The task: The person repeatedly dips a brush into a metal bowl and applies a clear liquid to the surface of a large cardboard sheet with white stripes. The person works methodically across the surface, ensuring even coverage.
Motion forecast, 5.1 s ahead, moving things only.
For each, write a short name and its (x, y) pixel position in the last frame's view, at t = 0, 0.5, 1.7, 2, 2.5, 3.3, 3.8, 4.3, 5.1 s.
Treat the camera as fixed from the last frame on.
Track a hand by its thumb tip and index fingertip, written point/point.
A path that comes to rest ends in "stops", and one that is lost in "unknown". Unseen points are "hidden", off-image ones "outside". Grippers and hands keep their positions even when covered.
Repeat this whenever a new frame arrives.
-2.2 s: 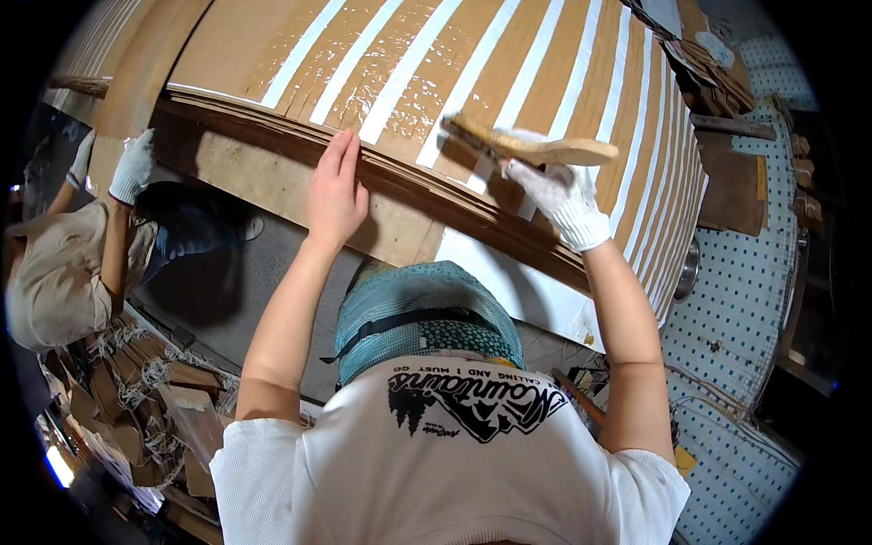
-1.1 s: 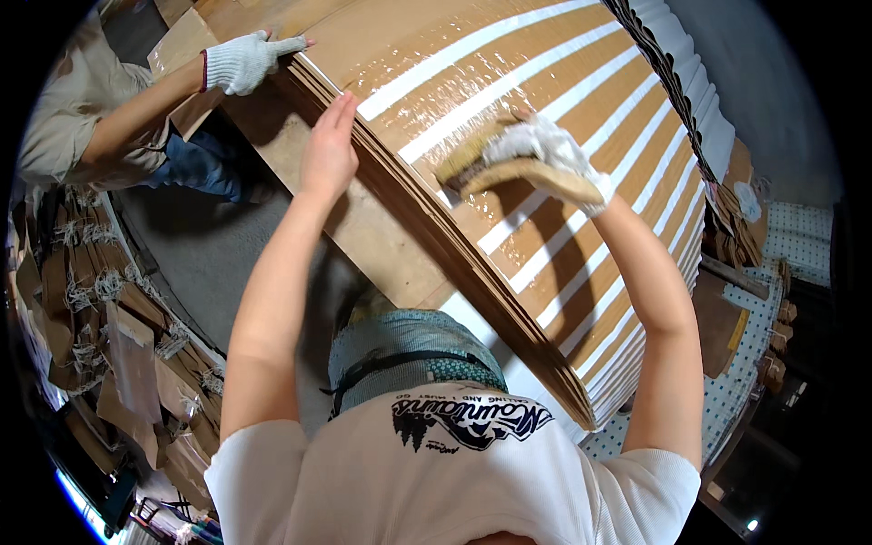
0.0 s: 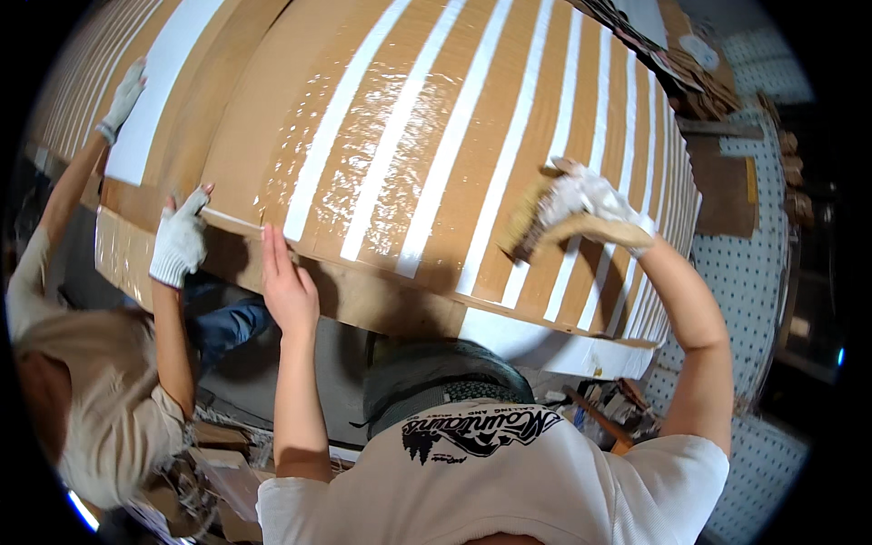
wide wooden glue brush: (550, 221) (478, 134) (659, 63) (559, 81) (619, 95) (587, 305) (661, 317) (681, 325) (668, 288)
left hand: (294, 269)/(277, 228) (426, 309)/(443, 281) (398, 336)/(420, 299) (390, 329)/(416, 286) (390, 334)/(423, 280) (470, 439)/(465, 429) (549, 418)/(539, 425) (649, 324)/(650, 319) (645, 306)/(644, 304)
right hand: (557, 219)/(544, 182) (479, 157)/(498, 161) (644, 56)/(646, 68) (564, 77)/(558, 82) (618, 117)/(617, 106) (595, 313)/(589, 304) (657, 331)/(650, 320) (688, 323)/(680, 321) (672, 284)/(668, 284)

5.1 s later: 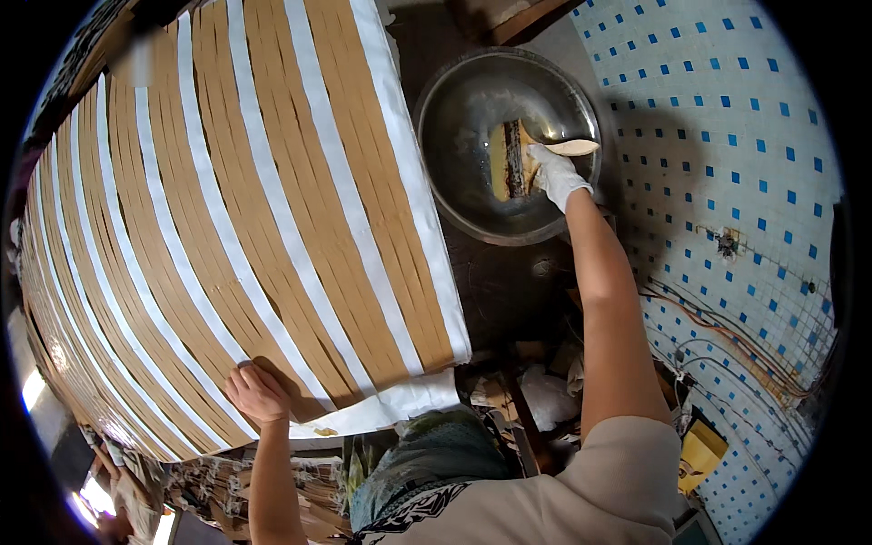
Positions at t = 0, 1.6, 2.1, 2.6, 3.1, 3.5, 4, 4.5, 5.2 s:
wide wooden glue brush: (525, 157) (134, 351) (82, 399) (39, 282) (24, 228) (119, 425) (86, 387) (112, 415) (157, 457)
left hand: (258, 368)/(253, 368) (173, 461)/(156, 454) (172, 454)/(155, 444) (181, 459)/(169, 446) (187, 462)/(177, 452) (176, 460)/(162, 445) (172, 458)/(154, 447) (166, 455)/(149, 446) (173, 460)/(156, 445)
right hand: (529, 146)/(528, 146) (119, 360)/(121, 337) (86, 410)/(79, 390) (46, 295)/(46, 277) (30, 237)/(26, 222) (117, 419)/(107, 413) (91, 392)/(87, 385) (125, 425)/(113, 414) (155, 459)/(150, 444)

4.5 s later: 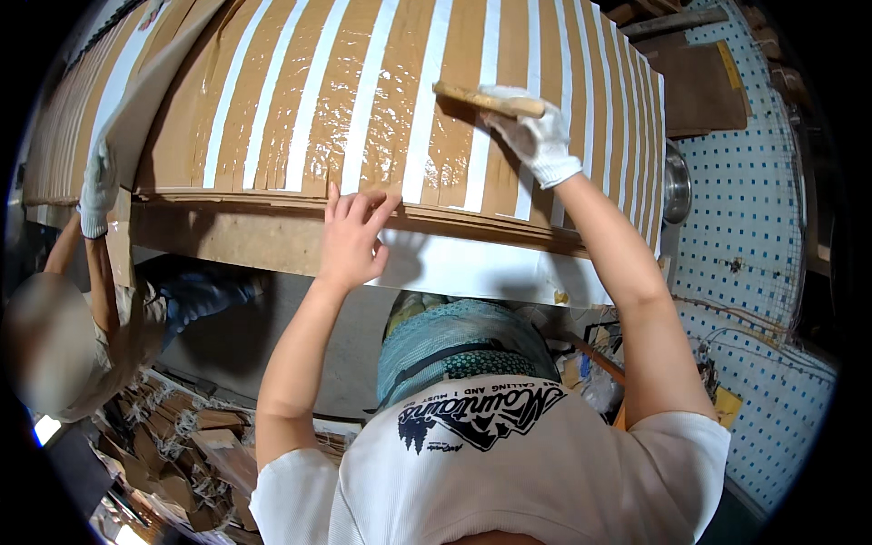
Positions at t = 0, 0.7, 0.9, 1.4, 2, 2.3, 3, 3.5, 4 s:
wide wooden glue brush: (484, 101) (490, 194) (499, 72) outside (528, 135) (542, 172) (550, 166) (541, 136) (514, 49)
left hand: (378, 242)/(397, 198) (378, 257)/(413, 204) (380, 260)/(413, 208) (377, 286)/(404, 248) (373, 272)/(408, 220) (364, 261)/(407, 206) (367, 253)/(413, 201) (365, 232)/(357, 195) (375, 217)/(323, 197)
right hand: (483, 126)/(482, 103) (503, 187)/(492, 174) (506, 89)/(517, 85) outside (541, 122)/(524, 113) (542, 173)/(529, 163) (550, 181)/(541, 162) (533, 156)/(528, 126) (517, 74)/(524, 61)

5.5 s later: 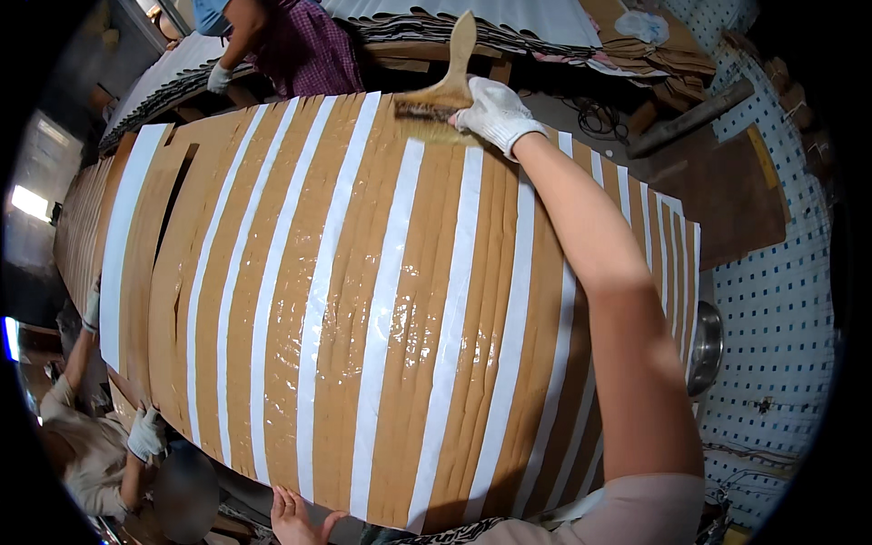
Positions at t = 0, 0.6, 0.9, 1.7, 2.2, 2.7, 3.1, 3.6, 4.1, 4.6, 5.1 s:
wide wooden glue brush: (444, 95) (414, 36) (310, 80) (630, 207) (283, 154) (607, 281) (427, 203) (520, 274) (462, 315) (503, 390) (398, 416)
left hand: (331, 513)/(293, 490) (342, 514)/(299, 493) (346, 514)/(300, 493) (338, 506)/(287, 485) (345, 511)/(296, 489) (338, 502)/(286, 481) (347, 503)/(293, 483) (338, 498)/(287, 477) (345, 497)/(290, 477) stops
right hand: (450, 121)/(467, 99) (406, 56)/(439, 50) (288, 97)/(312, 95) (623, 189)/(638, 195) (290, 169)/(308, 161) (610, 269)/(620, 261) (406, 233)/(424, 237) (509, 283)/(525, 259) (421, 342)/(436, 324) (490, 400)/(517, 369) (380, 436)/(396, 423)

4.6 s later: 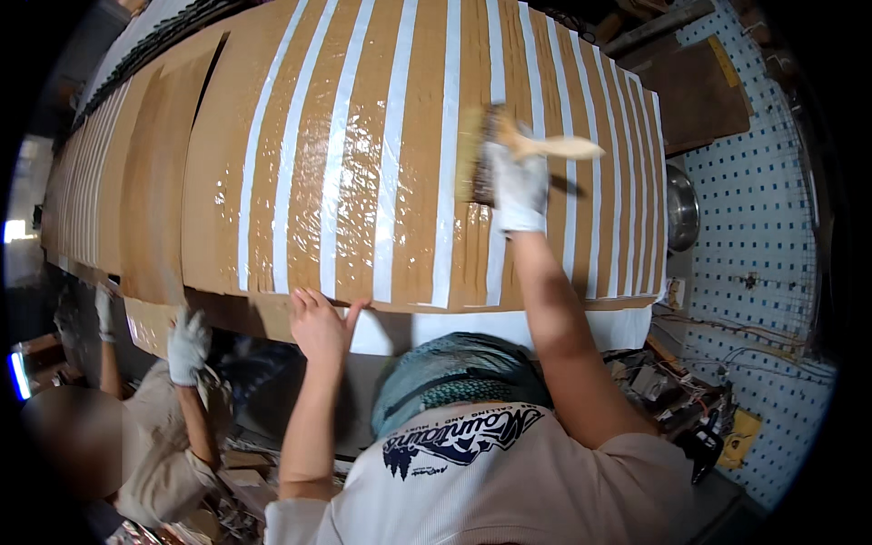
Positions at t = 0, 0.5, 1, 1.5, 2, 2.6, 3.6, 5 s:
wide wooden glue brush: (503, 144) (422, 156) (565, 241) (311, 227) (514, 241) (601, 257) (691, 254) (693, 220)
left hand: (364, 300)/(307, 290) (371, 297)/(312, 287) (354, 309)/(314, 287) (315, 322)/(306, 291) (326, 296)/(299, 284) (454, 306)/(416, 298) (442, 303)/(387, 294) (446, 309)/(387, 304)
right hand: (494, 148)/(511, 131) (407, 177)/(418, 172) (557, 234)/(576, 216) (297, 248)/(323, 237) (500, 249)/(522, 215) (593, 259)/(606, 239) (692, 251)/(692, 244) (697, 224)/(693, 217)

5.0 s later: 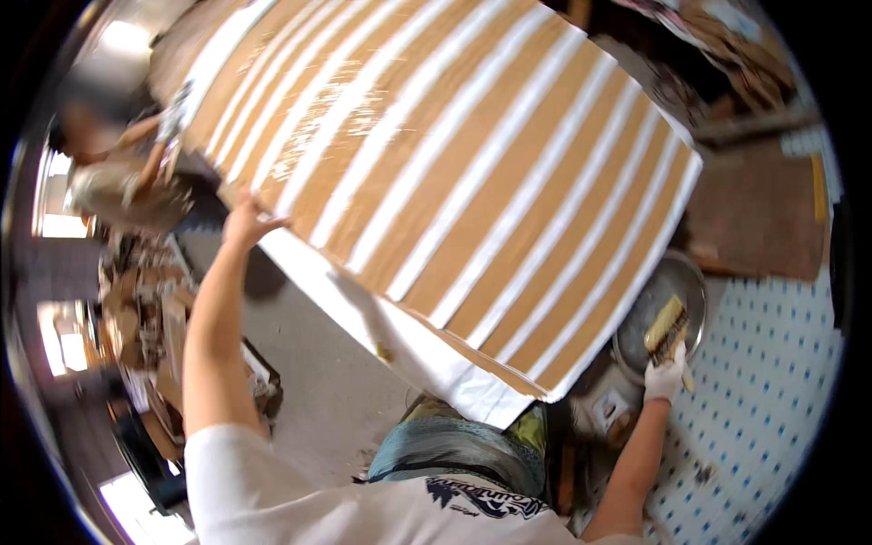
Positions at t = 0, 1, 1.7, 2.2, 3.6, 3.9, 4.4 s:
wide wooden glue brush: (669, 335) outside outside (445, 0) (297, 186) (448, 45) (320, 138)
left hand: (282, 227)/(252, 200) (285, 247)/(246, 205) (281, 257)/(242, 213) (280, 256)/(242, 212) (288, 245)/(245, 204) (299, 235)/(255, 196) (286, 236)/(263, 191)
right hand: (670, 342)/(673, 332) (455, 7)/(466, 17) outside/(415, 4) (445, 7)/(464, 9) (319, 152)/(338, 132) (425, 75)/(438, 70) (322, 169)/(323, 150)

